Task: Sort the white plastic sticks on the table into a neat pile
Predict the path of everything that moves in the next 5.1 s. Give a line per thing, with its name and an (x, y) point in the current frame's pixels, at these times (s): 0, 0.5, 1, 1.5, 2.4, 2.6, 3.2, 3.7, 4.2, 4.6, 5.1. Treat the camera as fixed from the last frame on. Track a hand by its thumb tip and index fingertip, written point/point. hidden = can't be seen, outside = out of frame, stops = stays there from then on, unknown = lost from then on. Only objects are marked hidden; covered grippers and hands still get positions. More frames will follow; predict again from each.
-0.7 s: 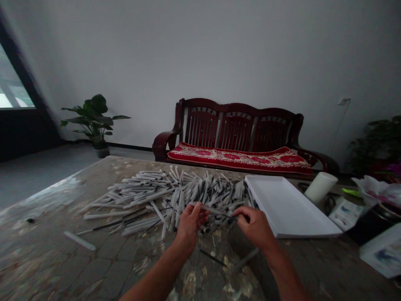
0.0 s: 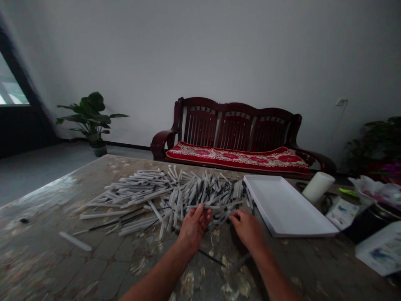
left hand: (202, 206)/(202, 207) (202, 205)/(203, 205) (203, 206)/(204, 205) (205, 205)/(204, 205) (203, 205)/(204, 205) (203, 206)/(204, 205) (203, 206)/(205, 205) (205, 207)/(205, 206) (208, 205)/(206, 206) stops
right hand: (231, 215)/(231, 219) (229, 211)/(230, 211) (224, 209)/(226, 207) (224, 209)/(225, 207) (227, 207)/(228, 206) (225, 209)/(224, 205) (224, 210)/(225, 208) (225, 210)/(226, 208) (225, 208)/(224, 214) (226, 210)/(226, 216) (229, 207)/(225, 220)

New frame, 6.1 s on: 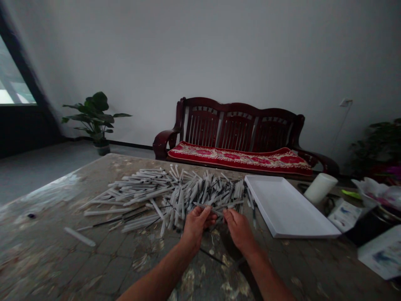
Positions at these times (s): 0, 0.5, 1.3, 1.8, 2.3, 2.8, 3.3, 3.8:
dark stick in translucent white sleeve: (214, 210) (227, 214) (222, 205) (224, 207) (224, 210) (263, 198) (279, 209) (273, 217)
left hand: (213, 205)/(209, 210) (219, 225)/(221, 219) (208, 207)/(207, 204) (207, 210)/(210, 206) (209, 212)/(213, 210) (207, 211)/(205, 195) (214, 227)/(218, 229) (222, 245)/(225, 247)
right hand: (224, 210)/(224, 223) (235, 205)/(233, 210) (237, 210)/(231, 208) (237, 210)/(230, 208) (235, 214)/(229, 213) (258, 204)/(253, 201) (276, 215)/(274, 216) (268, 213)/(264, 211)

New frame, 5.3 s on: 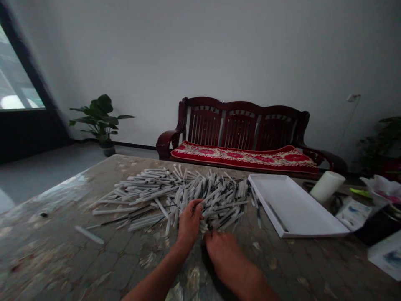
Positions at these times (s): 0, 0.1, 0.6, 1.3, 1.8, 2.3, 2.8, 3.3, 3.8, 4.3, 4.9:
thin black stick: hidden hidden (248, 199) (235, 205) (231, 203) (206, 207) (196, 209) (210, 211) (213, 212) stops
translucent white plastic sleeve: (200, 209) (205, 208) (227, 206) (226, 208) (224, 203) (199, 206) (191, 208) (204, 210) (207, 210) stops
left hand: (202, 204)/(202, 203) (201, 204)/(202, 203) (213, 213)/(214, 212) (217, 216)/(218, 215) (221, 214)/(216, 210) (204, 204)/(205, 206) (202, 202)/(201, 209) (207, 204)/(205, 211) (210, 206)/(208, 212) stops
right hand: (215, 248)/(206, 244) (220, 249)/(210, 242) (253, 198)/(253, 199) (240, 204)/(236, 199) (239, 204)/(238, 202) (225, 227)/(219, 228) (215, 226)/(212, 229) (223, 215)/(223, 215) stops

